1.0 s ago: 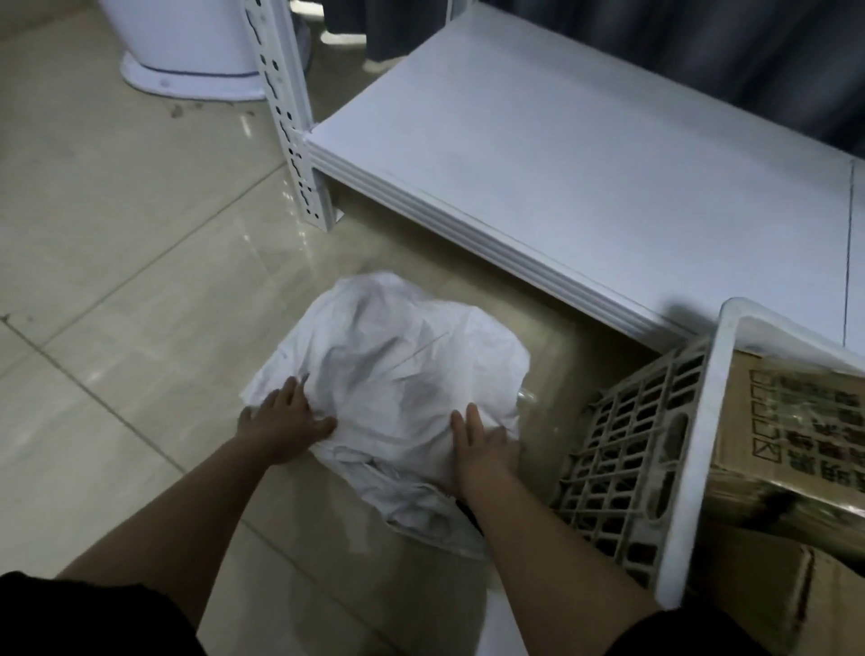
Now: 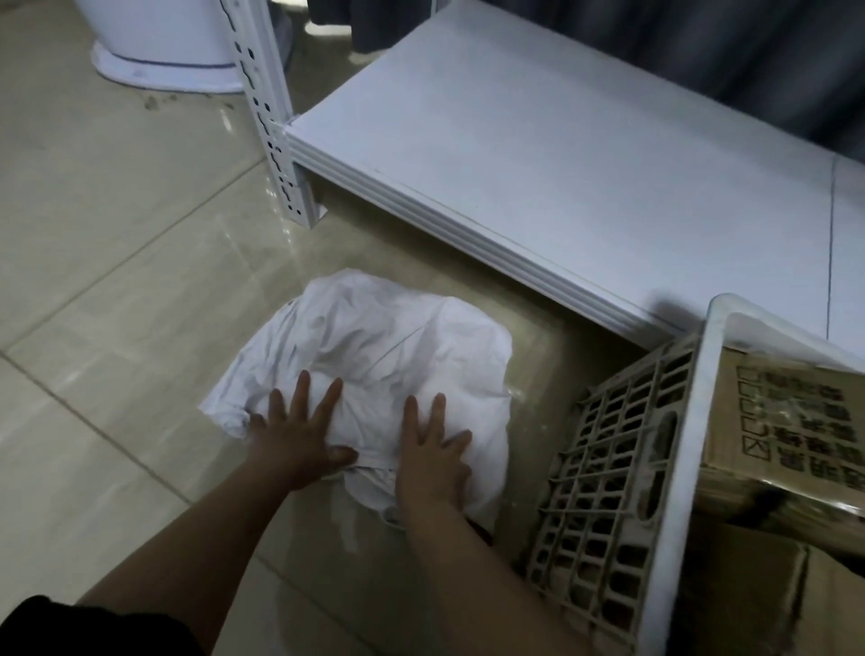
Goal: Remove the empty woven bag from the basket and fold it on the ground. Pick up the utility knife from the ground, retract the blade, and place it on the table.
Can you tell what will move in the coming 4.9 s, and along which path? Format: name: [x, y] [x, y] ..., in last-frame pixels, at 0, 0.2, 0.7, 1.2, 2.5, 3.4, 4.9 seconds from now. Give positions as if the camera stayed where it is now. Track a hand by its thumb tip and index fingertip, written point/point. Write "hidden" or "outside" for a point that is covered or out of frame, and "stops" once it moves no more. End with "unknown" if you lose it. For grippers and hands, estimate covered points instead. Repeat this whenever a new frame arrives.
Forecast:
white woven bag: [376, 381] [375, 383] [389, 408] stops
left hand: [362, 447]/[335, 377] [367, 440]/[336, 383] [367, 370]/[353, 324] [713, 417]/[641, 414] unknown
right hand: [405, 464]/[415, 396] [414, 462]/[412, 397] [452, 418]/[443, 376] outside/[851, 501] unknown

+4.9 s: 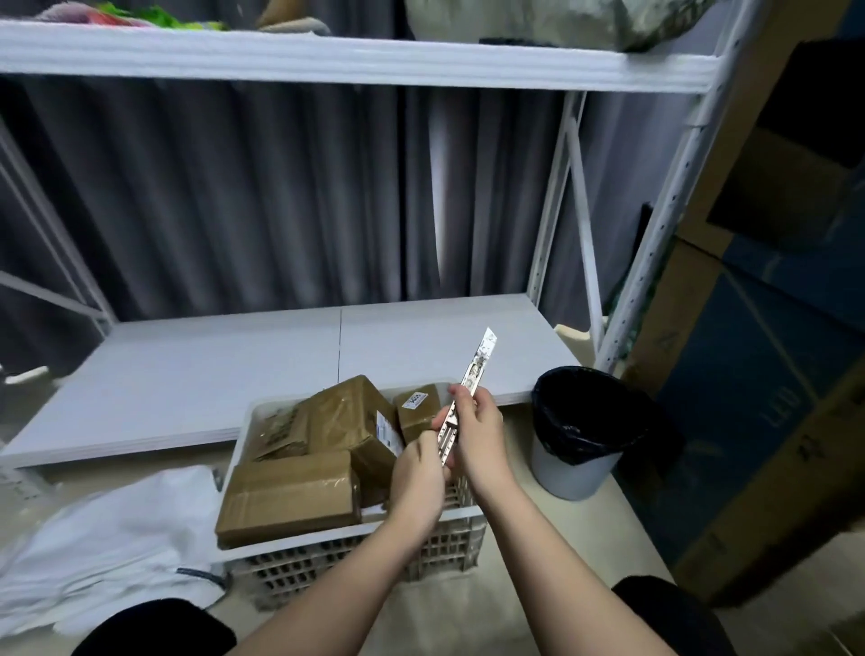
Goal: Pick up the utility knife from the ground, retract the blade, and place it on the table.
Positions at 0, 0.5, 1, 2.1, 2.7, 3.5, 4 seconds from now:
metal utility knife: [464, 399] [420, 392] [393, 389] [415, 391] [489, 352] [481, 371] [474, 371]
left hand: [432, 432]/[450, 465] [399, 417]/[431, 434] [378, 414]/[416, 418] [420, 435]/[425, 442] [492, 387]/[494, 384] [477, 393]/[479, 385] [473, 395]/[474, 385]
right hand: [457, 388]/[447, 392] [415, 391]/[404, 377] [393, 399]/[378, 409] [421, 395]/[407, 408] [492, 372]/[483, 373] [486, 391]/[486, 387] [486, 398]/[482, 392]

